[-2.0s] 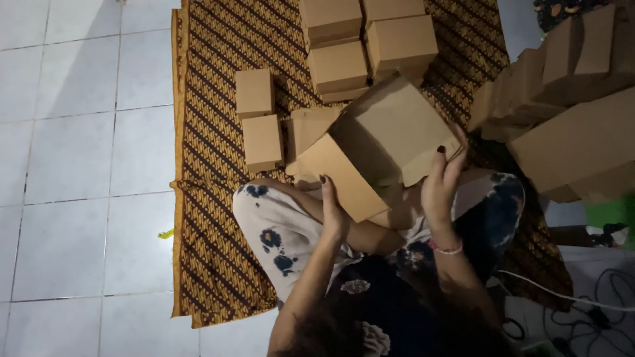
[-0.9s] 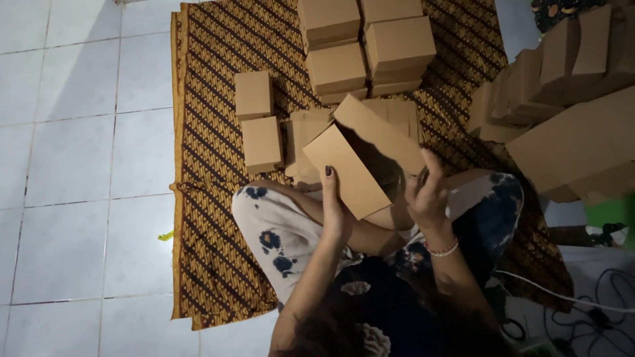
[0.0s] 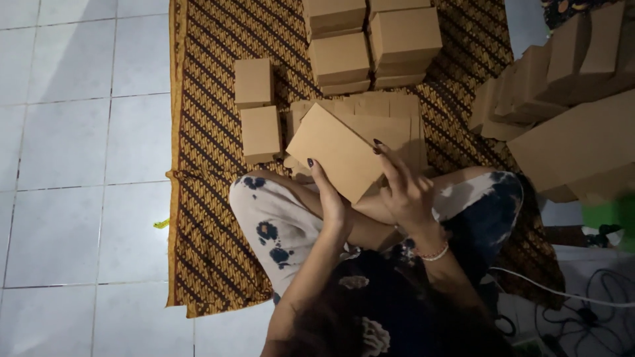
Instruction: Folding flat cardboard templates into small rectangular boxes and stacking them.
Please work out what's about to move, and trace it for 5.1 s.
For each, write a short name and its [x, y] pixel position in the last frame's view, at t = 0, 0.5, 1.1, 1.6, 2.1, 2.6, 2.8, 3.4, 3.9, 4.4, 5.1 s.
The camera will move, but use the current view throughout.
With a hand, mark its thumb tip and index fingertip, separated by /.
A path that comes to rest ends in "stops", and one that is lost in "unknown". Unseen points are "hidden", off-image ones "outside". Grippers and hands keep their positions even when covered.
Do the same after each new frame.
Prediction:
brown cardboard box with lid: [335, 153] [346, 155] [356, 161] [353, 165] [348, 161] [360, 133] [359, 86] [330, 56] [335, 49] [333, 44] [342, 45]
left hand: [307, 154]/[330, 153] [322, 162]/[319, 151] [307, 154]/[297, 134] [309, 161]/[306, 140] [317, 179]/[304, 153] [297, 182]/[291, 159] [265, 174]/[253, 157] [264, 167]/[259, 161] stops
right hand: [396, 172]/[377, 152] [363, 186]/[384, 157] [387, 197]/[388, 187] [379, 198]/[376, 192] [377, 204]/[396, 187] [382, 159]/[384, 152] [381, 104]/[394, 109] [350, 59]/[362, 76] [354, 53]/[368, 68] [355, 47]/[367, 64] [378, 112]/[407, 104]

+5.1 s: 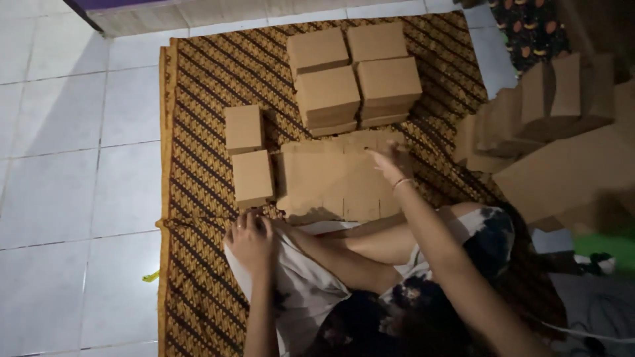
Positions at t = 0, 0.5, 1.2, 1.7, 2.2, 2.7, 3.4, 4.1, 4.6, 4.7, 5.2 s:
brown cardboard box template: [340, 184] [340, 184] [348, 179] [374, 185] [402, 213] [368, 210] [384, 254] [400, 242] [397, 259] [399, 259] [426, 271]
left hand: [264, 218]/[259, 215] [267, 221]/[263, 217] [269, 221]/[264, 219] [272, 224]/[266, 220] [345, 222]/[318, 198] [347, 234]/[338, 204] [342, 255]/[355, 226] [351, 219]/[358, 240] [355, 231]/[357, 238] [359, 233]/[356, 236] [376, 248]/[377, 232]
right hand: [371, 154]/[398, 144] [391, 175]/[416, 162] [387, 160]/[390, 151] [415, 166]/[416, 148] [382, 206]/[383, 195] [357, 243]/[351, 223] [413, 190]/[408, 187] [413, 209]/[413, 213] [415, 215]/[415, 218] [417, 213]/[419, 216] [428, 215]/[430, 220]

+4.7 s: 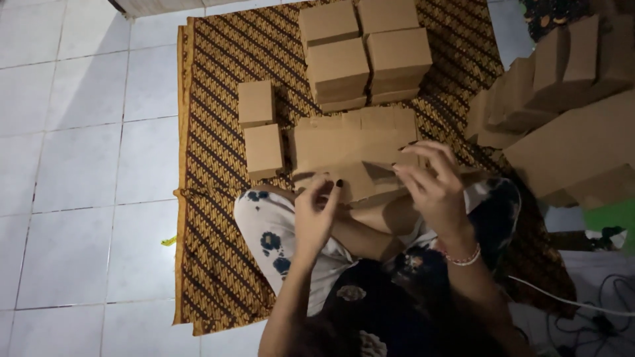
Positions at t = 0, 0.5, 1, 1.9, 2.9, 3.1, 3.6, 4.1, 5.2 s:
brown cardboard box template: [357, 180] [370, 175] [363, 170] [366, 169] [361, 164] [361, 163] [361, 161] [363, 158] [358, 155]
left hand: [340, 183]/[340, 190] [354, 197]/[357, 182] [369, 194]/[369, 176] [382, 189]/[378, 176] [376, 180]/[374, 167] [376, 179]/[373, 168] [376, 175]/[372, 165] [377, 176]/[375, 162] [385, 172]/[375, 153]
right hand: [397, 165]/[398, 167] [403, 162]/[405, 166] [395, 174]/[399, 178] [396, 169]/[401, 171] [391, 164]/[397, 165] [391, 162]/[398, 164] [389, 159]/[396, 162] [387, 158]/[392, 161] [386, 163]/[383, 158]

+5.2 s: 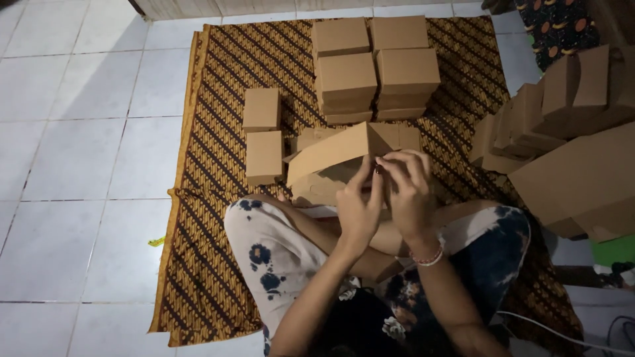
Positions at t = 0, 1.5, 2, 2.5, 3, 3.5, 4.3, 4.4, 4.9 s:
brown cardboard box template: [354, 157] [392, 151] [380, 151] [372, 178] [348, 167] [343, 162] stops
left hand: [380, 174]/[371, 155] [404, 188]/[394, 192] [411, 190]/[396, 189] [401, 179]/[398, 180] [383, 162]/[391, 174] [381, 163]/[394, 169] [382, 158]/[393, 164] [377, 161]/[387, 168] [380, 157]/[380, 182]
right hand: [382, 167]/[379, 161] [450, 153]/[449, 129] [385, 167]/[397, 169] [400, 136]/[414, 140] [398, 150]/[405, 150] [396, 152]/[401, 155] [385, 161]/[394, 164] [385, 160]/[393, 164] [390, 169]/[397, 164]

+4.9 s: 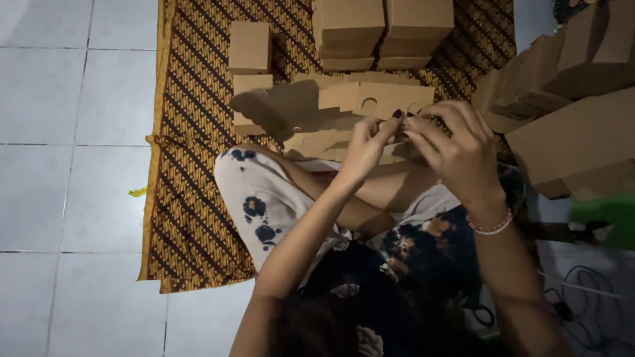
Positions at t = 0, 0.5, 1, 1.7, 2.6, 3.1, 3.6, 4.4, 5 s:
brown cardboard box template: [352, 114] [361, 123] [365, 127] [383, 150] [376, 137] [383, 128] [369, 141] stops
left hand: [401, 112]/[398, 140] [404, 135]/[408, 144] [408, 148]/[396, 150] [336, 106]/[375, 122] [360, 119]/[366, 121] [376, 132]/[373, 119] [383, 147]/[384, 133] [380, 155]/[375, 141] [371, 154]/[375, 138]
right hand: [409, 126]/[417, 121] [405, 135]/[390, 118] [398, 132]/[401, 130] [414, 123]/[413, 122] [421, 114]/[421, 111] [416, 113]/[420, 114] [406, 115]/[410, 116] [398, 120]/[401, 121] [403, 122]/[405, 122]

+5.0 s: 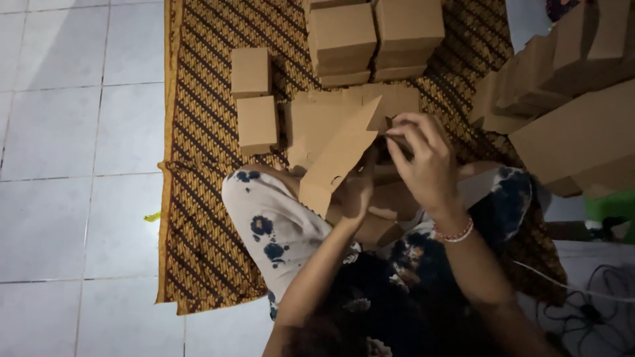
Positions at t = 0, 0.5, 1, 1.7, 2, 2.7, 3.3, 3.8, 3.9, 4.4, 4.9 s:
brown cardboard box template: [359, 152] [354, 152] [349, 142] [373, 133] [373, 135] [371, 152] [372, 143] [370, 144] [368, 144] [357, 144] [355, 144]
left hand: [368, 165]/[370, 149] [368, 164]/[371, 148] [342, 137]/[336, 134] [312, 142]/[317, 130] [308, 145]/[321, 141] [322, 167]/[335, 152] [380, 179]/[374, 170] [347, 154]/[360, 158] [343, 153]/[357, 156] [328, 148]/[342, 151] [340, 149]/[354, 153]
right hand: [389, 134]/[391, 135] [384, 138]/[387, 140] [381, 161]/[377, 143] [393, 159]/[445, 112] [422, 134]/[451, 103] [425, 136]/[431, 133] [424, 128]/[427, 131] [422, 126]/[415, 116] [420, 126]/[408, 121] [407, 138]/[385, 145] [381, 152]/[379, 147]

